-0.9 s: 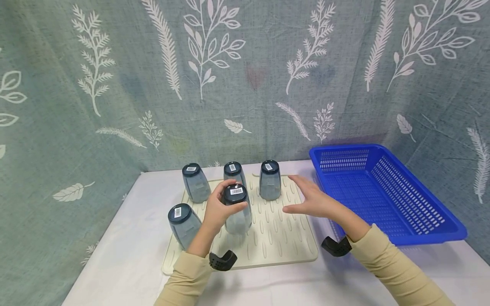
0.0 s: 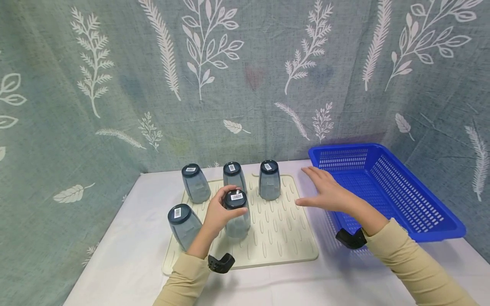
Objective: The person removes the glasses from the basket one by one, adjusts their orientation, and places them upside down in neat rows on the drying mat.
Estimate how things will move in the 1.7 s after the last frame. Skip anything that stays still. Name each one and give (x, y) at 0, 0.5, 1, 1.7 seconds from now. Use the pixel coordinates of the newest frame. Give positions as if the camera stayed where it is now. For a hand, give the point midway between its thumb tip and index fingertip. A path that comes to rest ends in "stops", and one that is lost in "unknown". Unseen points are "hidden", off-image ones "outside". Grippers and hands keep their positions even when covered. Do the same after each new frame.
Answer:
right hand: (291, 184) (305, 178) (318, 176) unknown

